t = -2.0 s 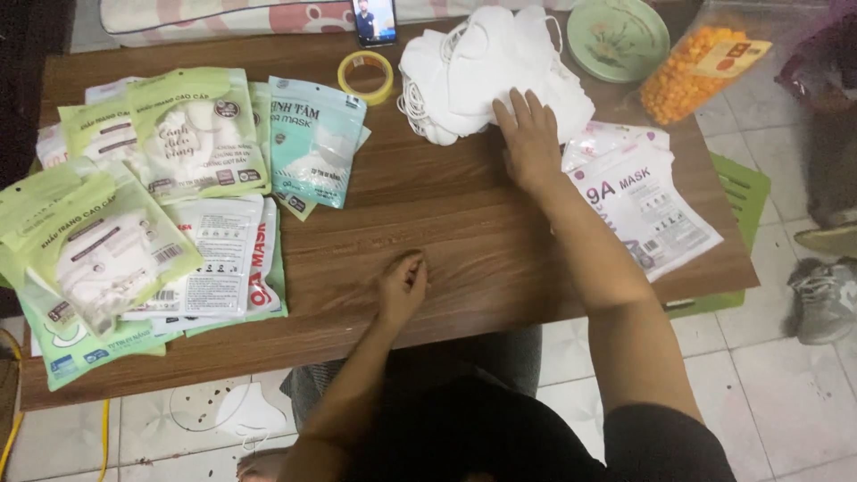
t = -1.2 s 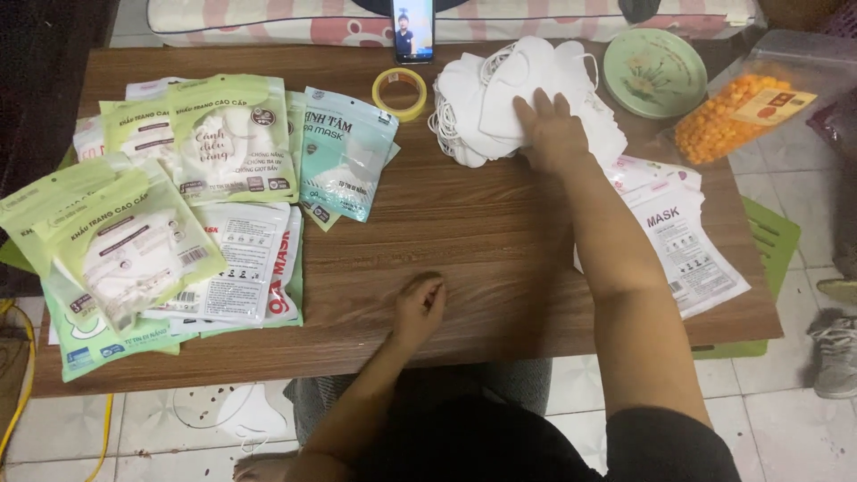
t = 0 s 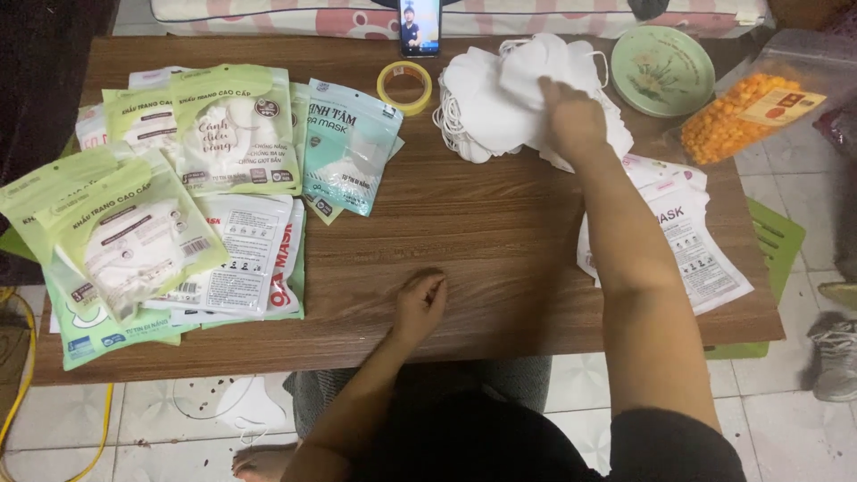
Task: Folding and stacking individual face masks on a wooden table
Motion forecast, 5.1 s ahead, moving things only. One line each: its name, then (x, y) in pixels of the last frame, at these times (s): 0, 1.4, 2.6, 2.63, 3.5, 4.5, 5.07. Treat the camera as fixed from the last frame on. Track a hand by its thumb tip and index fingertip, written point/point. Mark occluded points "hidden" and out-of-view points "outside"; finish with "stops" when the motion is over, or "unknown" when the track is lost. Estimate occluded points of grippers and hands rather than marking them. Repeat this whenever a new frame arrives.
small stack of white masks: (533, 74) (482, 262) stops
thin bunch of white masks: hidden (517, 134) (583, 208) (586, 209) (490, 270) stops
thick bunch of white masks: hidden hidden (553, 115) (553, 115) (553, 115) (544, 96) (539, 98)
right hand: (554, 121)/(545, 83) (544, 133)/(537, 126) (622, 183)/(615, 178) (623, 183)/(616, 178) (497, 243)/(512, 230) (547, 107)/(606, 78) (538, 118)/(597, 94)

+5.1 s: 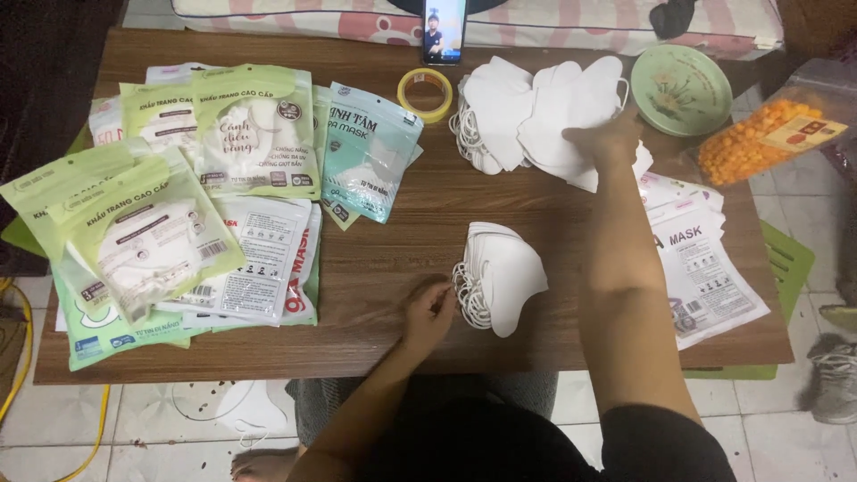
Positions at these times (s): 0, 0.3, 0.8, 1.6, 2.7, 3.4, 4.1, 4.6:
thick bunch of white masks: (572, 115) (574, 116) (559, 180) (477, 289) (502, 283) stops
left hand: (452, 292)/(456, 287) (451, 291)/(455, 287) (453, 293)/(455, 288) (456, 301)/(454, 273) (459, 290)/(443, 266) (427, 296)/(421, 285) (415, 307)/(416, 301) (416, 302)/(415, 296)
right hand: (563, 133)/(624, 112) (562, 136)/(645, 88) (596, 171)/(600, 159) (499, 303)/(491, 291) (466, 264)/(490, 223) (485, 262)/(497, 227) (488, 264)/(504, 230) (490, 267)/(506, 241)

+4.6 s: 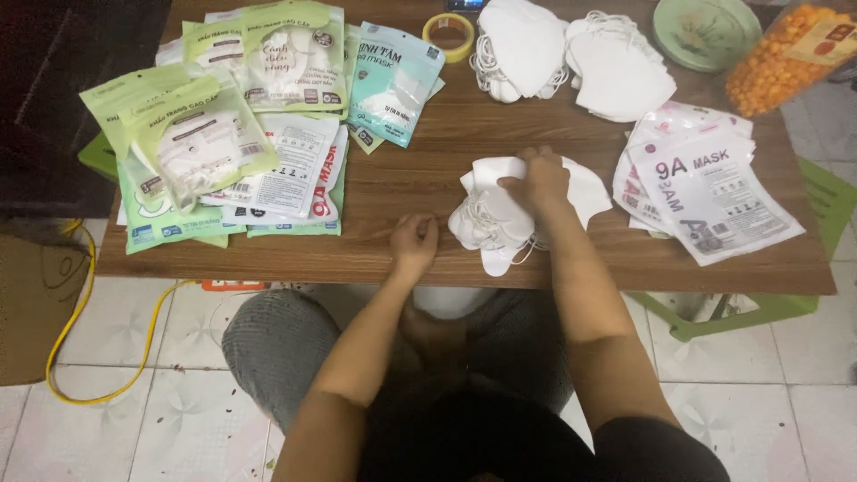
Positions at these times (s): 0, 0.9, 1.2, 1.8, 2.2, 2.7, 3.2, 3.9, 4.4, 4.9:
white folded face mask: hidden hidden hidden hidden (504, 184) (484, 175) (423, 179) (409, 174) (439, 196) (427, 168)
white folded face mask: hidden hidden hidden hidden hidden hidden (502, 190) (502, 189) (466, 197) (429, 163)
left hand: (434, 221)/(432, 217) (424, 197)/(425, 187) (431, 192)/(429, 186) (415, 226)/(421, 219) (410, 227)/(414, 219) (445, 176)/(438, 161) (410, 147)/(415, 143) (400, 142)/(407, 146) (435, 166)/(443, 168) (411, 150)/(416, 147)
right hand: (505, 181)/(522, 156) (510, 171)/(524, 152) (503, 170)/(521, 150) (502, 169)/(518, 146) (506, 168)/(517, 130) (500, 142)/(495, 120) (481, 172)/(496, 137) (503, 152)/(501, 145) (470, 168)/(468, 164) (488, 157)/(486, 148)

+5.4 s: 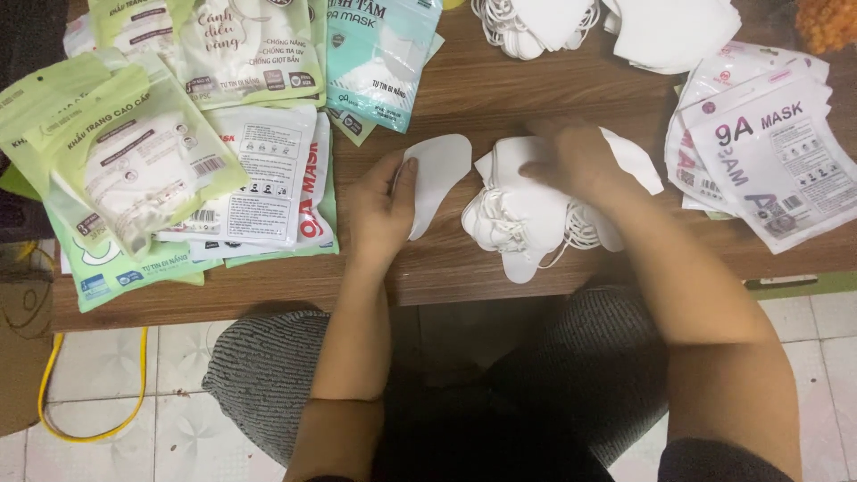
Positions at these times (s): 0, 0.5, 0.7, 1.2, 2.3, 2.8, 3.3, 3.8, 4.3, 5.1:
white folded face mask: (530, 187) (530, 189) (515, 202) (477, 214) (419, 187) (422, 192) (423, 194) (423, 196) (437, 193) hidden
white folded face mask: hidden hidden hidden hidden (531, 189) (531, 189) (531, 189) (532, 192) (485, 221) (436, 198)
left hand: (407, 160)/(419, 155) (411, 159)/(420, 152) (417, 163)/(424, 158) (449, 179)/(454, 170) (396, 173)/(409, 155) (406, 177)/(415, 162) (409, 176)/(417, 164) (414, 177)/(420, 168) (459, 198)/(450, 179) (417, 176)/(422, 173)
right hand: (528, 166)/(532, 128) (534, 157)/(534, 132) (510, 167)/(505, 160) (473, 180)/(471, 177) (515, 170)/(529, 139) (523, 166)/(529, 134) (529, 166)/(529, 137) (527, 160)/(529, 141) (480, 194)/(483, 180) (525, 173)/(532, 134)

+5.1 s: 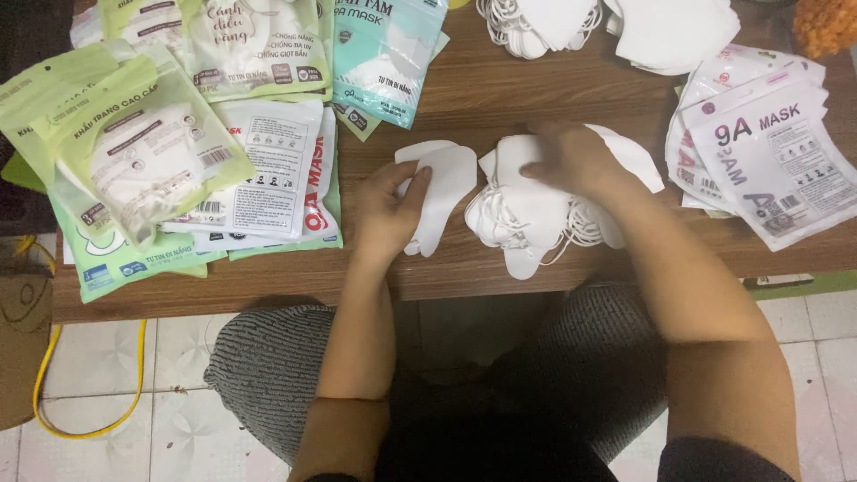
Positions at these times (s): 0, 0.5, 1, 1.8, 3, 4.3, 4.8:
white folded face mask: (532, 187) (532, 187) (535, 191) (521, 205) (436, 183) (437, 195) hidden
white folded face mask: hidden hidden hidden hidden (534, 188) (474, 207) (448, 191)
left hand: (423, 170)/(427, 167) (424, 170)/(428, 168) (423, 170)/(427, 168) (422, 169)/(422, 166) (410, 165)/(413, 162) (451, 181)/(450, 177) (426, 170)/(429, 171)
right hand: (528, 170)/(535, 132) (536, 161)/(538, 135) (539, 157)/(536, 143) (518, 164)/(518, 156) (523, 159)/(526, 129) (482, 175)/(481, 165) (519, 172)/(531, 137)

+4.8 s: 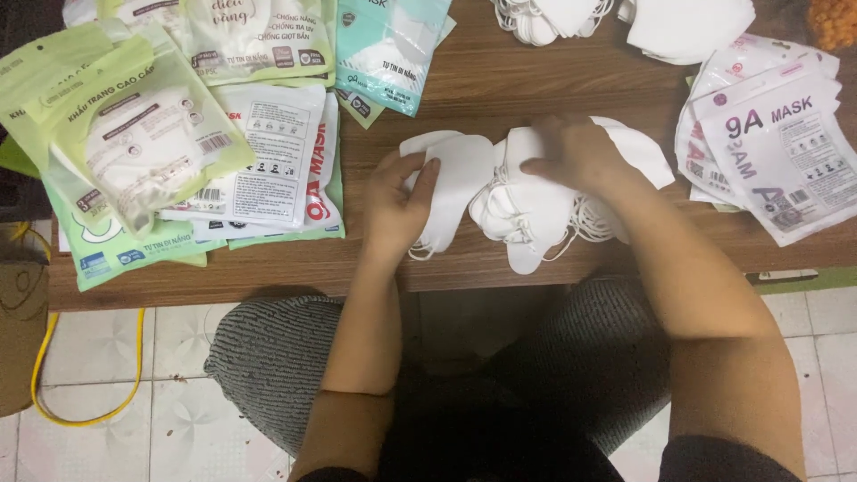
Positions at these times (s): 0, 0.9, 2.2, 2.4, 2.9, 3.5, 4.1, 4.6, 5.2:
white folded face mask: (542, 183) (543, 187) (540, 195) (541, 195) (540, 181) (538, 191) (535, 191) (492, 206) (476, 201)
left hand: (432, 160)/(435, 161) (432, 161)/(432, 160) (435, 164)/(436, 163) (434, 165)/(433, 163) (432, 162)/(434, 161) (437, 161)/(431, 160) (433, 162)/(430, 161) (457, 171)/(458, 171) (451, 171)/(448, 170)
right hand: (526, 164)/(538, 127) (538, 159)/(548, 124) (536, 167)/(553, 138) (540, 162)/(554, 140) (542, 137)/(543, 135) (528, 161)/(531, 136) (532, 161)/(533, 143) (493, 188)/(499, 174) (483, 174)/(490, 162)

